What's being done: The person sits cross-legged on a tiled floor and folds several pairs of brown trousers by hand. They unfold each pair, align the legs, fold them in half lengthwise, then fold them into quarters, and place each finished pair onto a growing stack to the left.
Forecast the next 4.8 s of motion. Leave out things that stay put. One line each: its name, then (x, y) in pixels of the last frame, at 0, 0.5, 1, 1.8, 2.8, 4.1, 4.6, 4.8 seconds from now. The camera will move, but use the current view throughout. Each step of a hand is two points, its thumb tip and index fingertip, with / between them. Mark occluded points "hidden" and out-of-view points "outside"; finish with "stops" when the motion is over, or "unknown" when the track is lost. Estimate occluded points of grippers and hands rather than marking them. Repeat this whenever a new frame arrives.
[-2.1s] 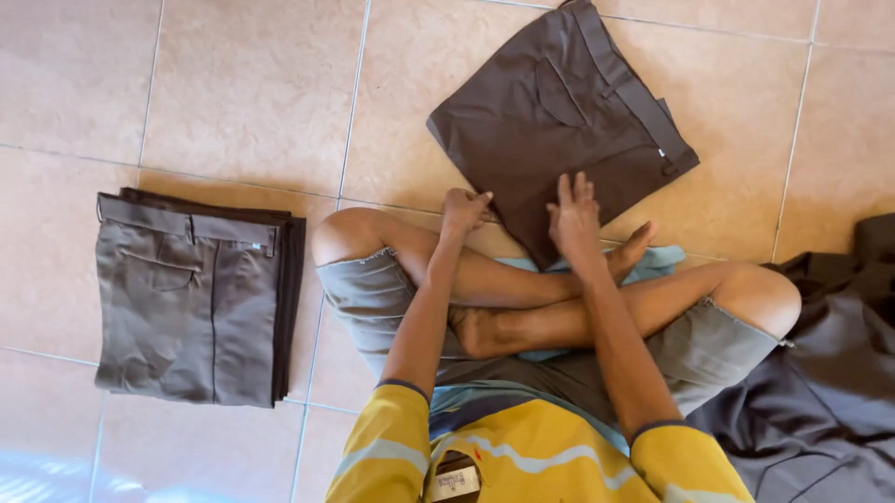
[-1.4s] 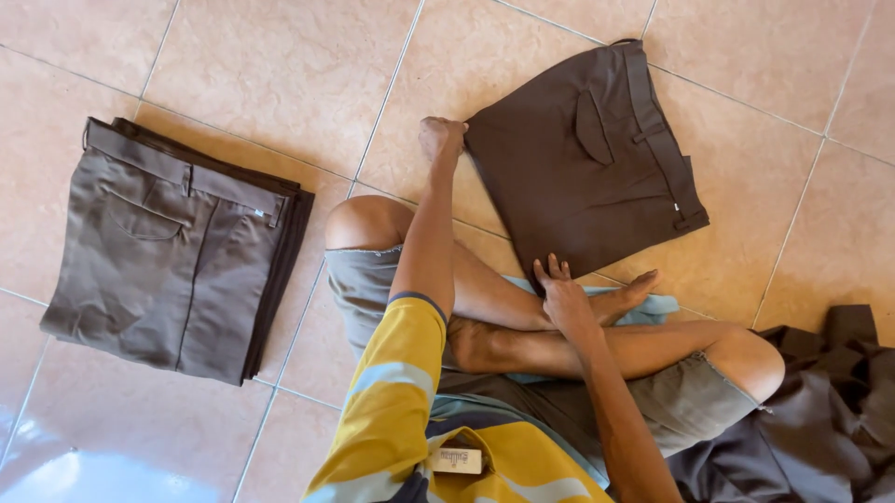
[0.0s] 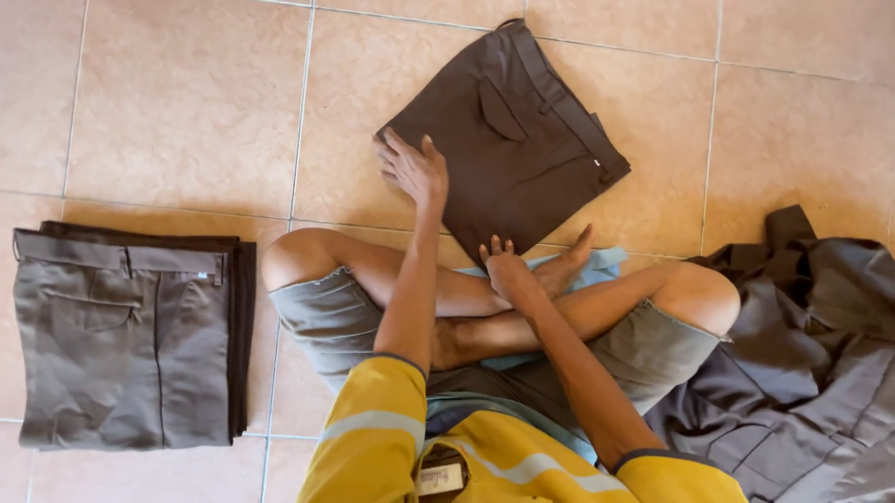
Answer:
folded brown trousers: (503, 144) (515, 135) (491, 129) (488, 138) (484, 146) (207, 259) outside (48, 389)
left hand: (426, 142)/(387, 131) (498, 182)/(460, 164) (458, 168)/(433, 133) (458, 167)/(438, 129) (409, 171)/(383, 171) (153, 298)/(130, 321) outside (134, 444)/(147, 453)
right hand: (503, 271)/(483, 247) (493, 264)/(488, 263) (553, 174)/(578, 176) (556, 187)/(569, 187) (556, 168)/(570, 178) (361, 123)/(377, 127) outside (133, 284)/(113, 264)

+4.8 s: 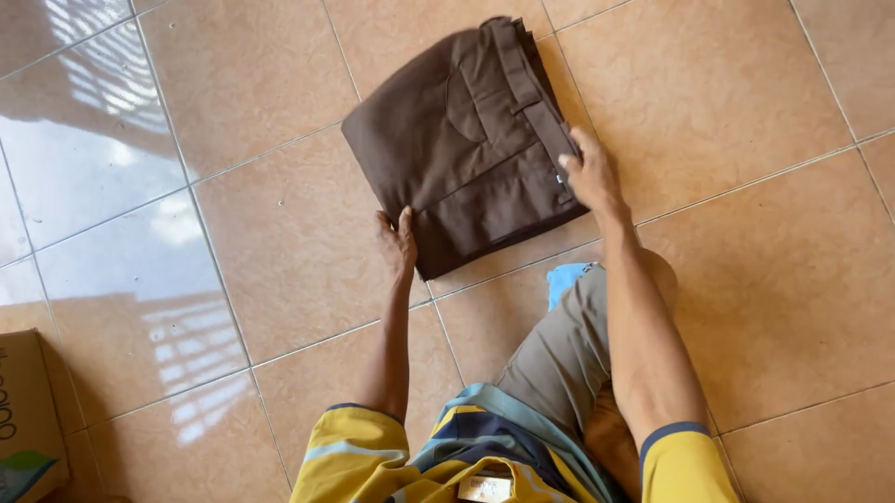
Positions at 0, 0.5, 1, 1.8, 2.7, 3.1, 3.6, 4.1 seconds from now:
folded brown trousers: (466, 147) (473, 147) (630, 266) stops
left hand: (405, 211)/(396, 221) (410, 208)/(372, 208) (579, 228)/(545, 177) outside outside outside outside outside
right hand: (563, 154)/(572, 129) (566, 179)/(585, 146) (735, 301)/(803, 293) outside outside outside outside outside

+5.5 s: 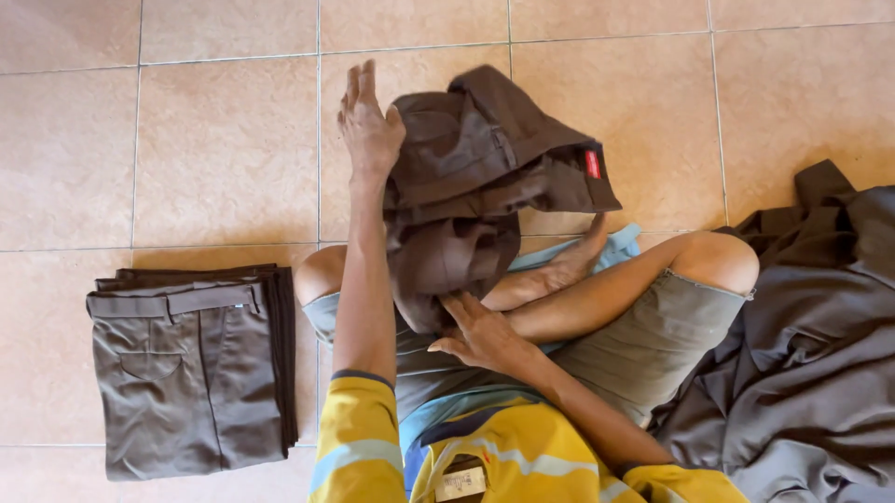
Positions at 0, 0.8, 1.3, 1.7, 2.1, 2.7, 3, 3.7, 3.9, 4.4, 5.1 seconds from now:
brown trousers with red label: (468, 182) (466, 200) (490, 191) (492, 190) (431, 177) (447, 183) (460, 179) (465, 177) (458, 182) (461, 182) (447, 182)
left hand: (389, 110)/(368, 61) (452, 206)/(412, 188) (490, 218)/(454, 195) (421, 237)/(417, 186) (372, 191)/(363, 162) (494, 215)/(469, 182) (427, 234)/(427, 201) (482, 232)/(479, 211) (481, 231)/(478, 206) (495, 215)/(472, 186) (377, 177)/(371, 180)
right hand: (433, 348)/(444, 297) (524, 194)/(521, 180) (604, 164)/(604, 170) (505, 214)/(506, 212) (512, 191)/(523, 181) (509, 208)/(512, 202) (532, 199)/(544, 205) (586, 148)/(582, 160) (551, 167)/(571, 158) (541, 193)/(551, 182) (550, 222)/(532, 215)

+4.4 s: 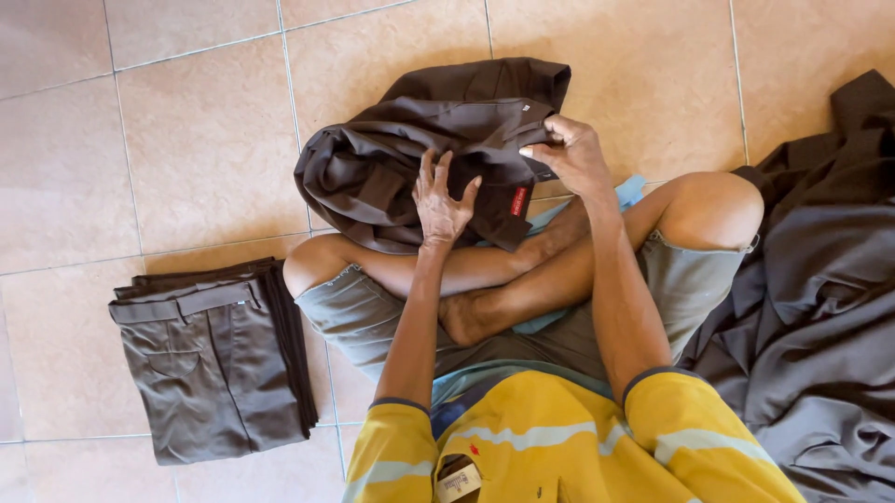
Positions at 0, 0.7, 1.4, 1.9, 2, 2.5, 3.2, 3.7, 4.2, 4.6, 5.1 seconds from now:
brown trousers with red label: (434, 151) (423, 153) (409, 140) (424, 149) (424, 148) (340, 147) (459, 127) (463, 128) (465, 129) (460, 131) (454, 138)
left hand: (479, 180)/(451, 153) (358, 154)/(355, 157) (375, 106)/(371, 99) (490, 145)/(501, 142) (497, 170)/(496, 148) (250, 140)/(258, 156) (235, 180)/(238, 184) (236, 190)/(235, 196) (240, 192)/(238, 199) stops
right hand: (526, 151)/(535, 137) (538, 182)/(519, 177) (502, 185)/(496, 182) (513, 158)/(509, 148) (510, 150)/(511, 140) (444, 216)/(436, 197) (563, 153)/(556, 129) (612, 82)/(592, 59) (556, 143)/(558, 132) (541, 160)/(543, 160) (532, 193)/(537, 187)

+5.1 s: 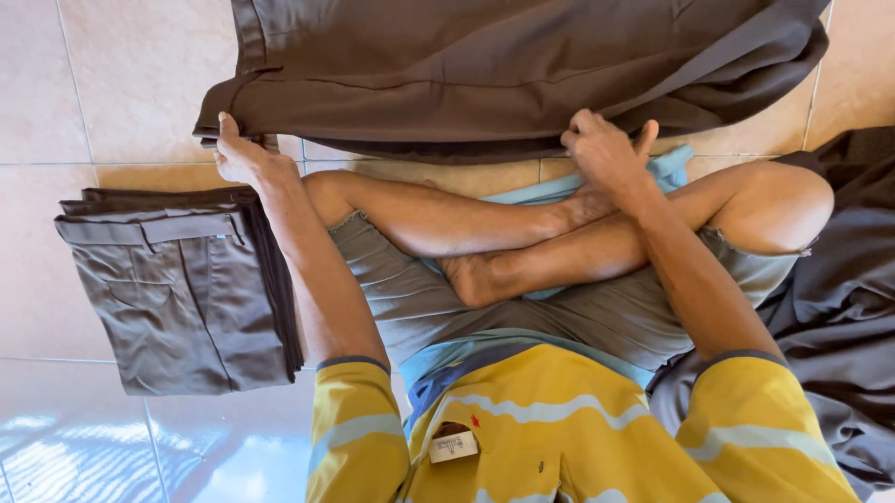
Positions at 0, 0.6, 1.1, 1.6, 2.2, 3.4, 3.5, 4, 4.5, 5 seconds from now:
brown trousers with red label: (496, 77) (503, 60) (509, 66) (516, 51) (436, 45) (429, 68) (421, 70) (411, 69) (428, 63) (440, 78)
left hand: (221, 110)/(229, 122) (235, 119)/(231, 123) (269, 83)/(205, 117) (507, 49)/(527, 25) (307, 7)/outside (276, 96)/(284, 67) (286, 126)/(293, 95) (291, 147)/(291, 118) (302, 155)/(305, 123) (300, 148)/(303, 126)
right hand: (568, 154)/(575, 148) (635, 102)/(635, 96) (628, 76)/(622, 66) (602, 89)/(608, 67) (606, 60)/(642, 21) (547, 114)/(584, 94) (563, 151)/(575, 109) (587, 97)/(585, 91) (719, 44)/(701, 46) (618, 149)/(619, 152)

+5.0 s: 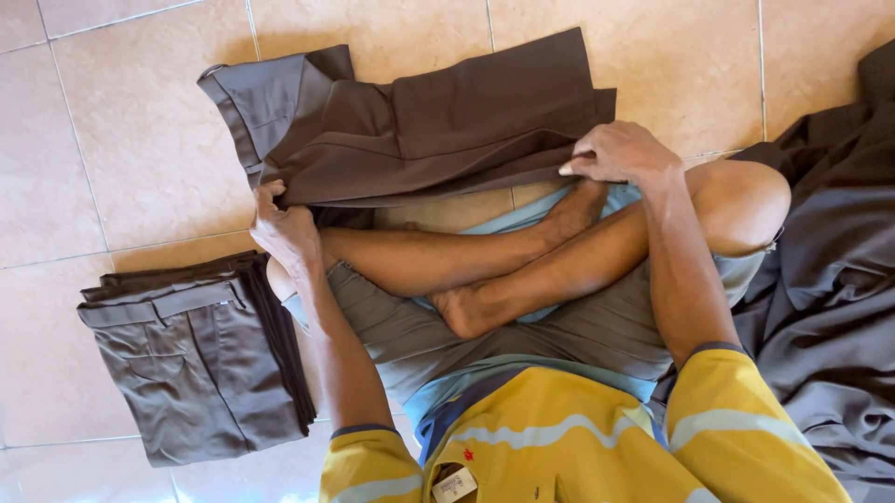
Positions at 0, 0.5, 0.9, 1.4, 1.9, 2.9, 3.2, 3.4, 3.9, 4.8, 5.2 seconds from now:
brown trousers with red label: (399, 133) (400, 139) (399, 140) (376, 118) (391, 112) (387, 105) (392, 109) (393, 112) (394, 112) (398, 109) (425, 98)
left hand: (283, 213)/(282, 193) (282, 212)/(285, 195) (279, 210)/(282, 194) (210, 148)/(200, 121) (314, 208)/(315, 198) (411, 176)/(413, 169) (414, 178)/(418, 178) (430, 168)/(413, 141) (428, 172)/(414, 134) (437, 174)/(431, 150) (425, 175)/(415, 147)
right hand: (574, 169)/(578, 171) (596, 119)/(600, 129) (591, 181)/(593, 175) (663, 19)/(638, 10) (595, 122)/(589, 121) (614, 104)/(618, 100) (620, 122)/(626, 114) (608, 107)/(627, 104) (623, 75)/(628, 64) (643, 77)/(658, 73) (607, 88)/(629, 77)

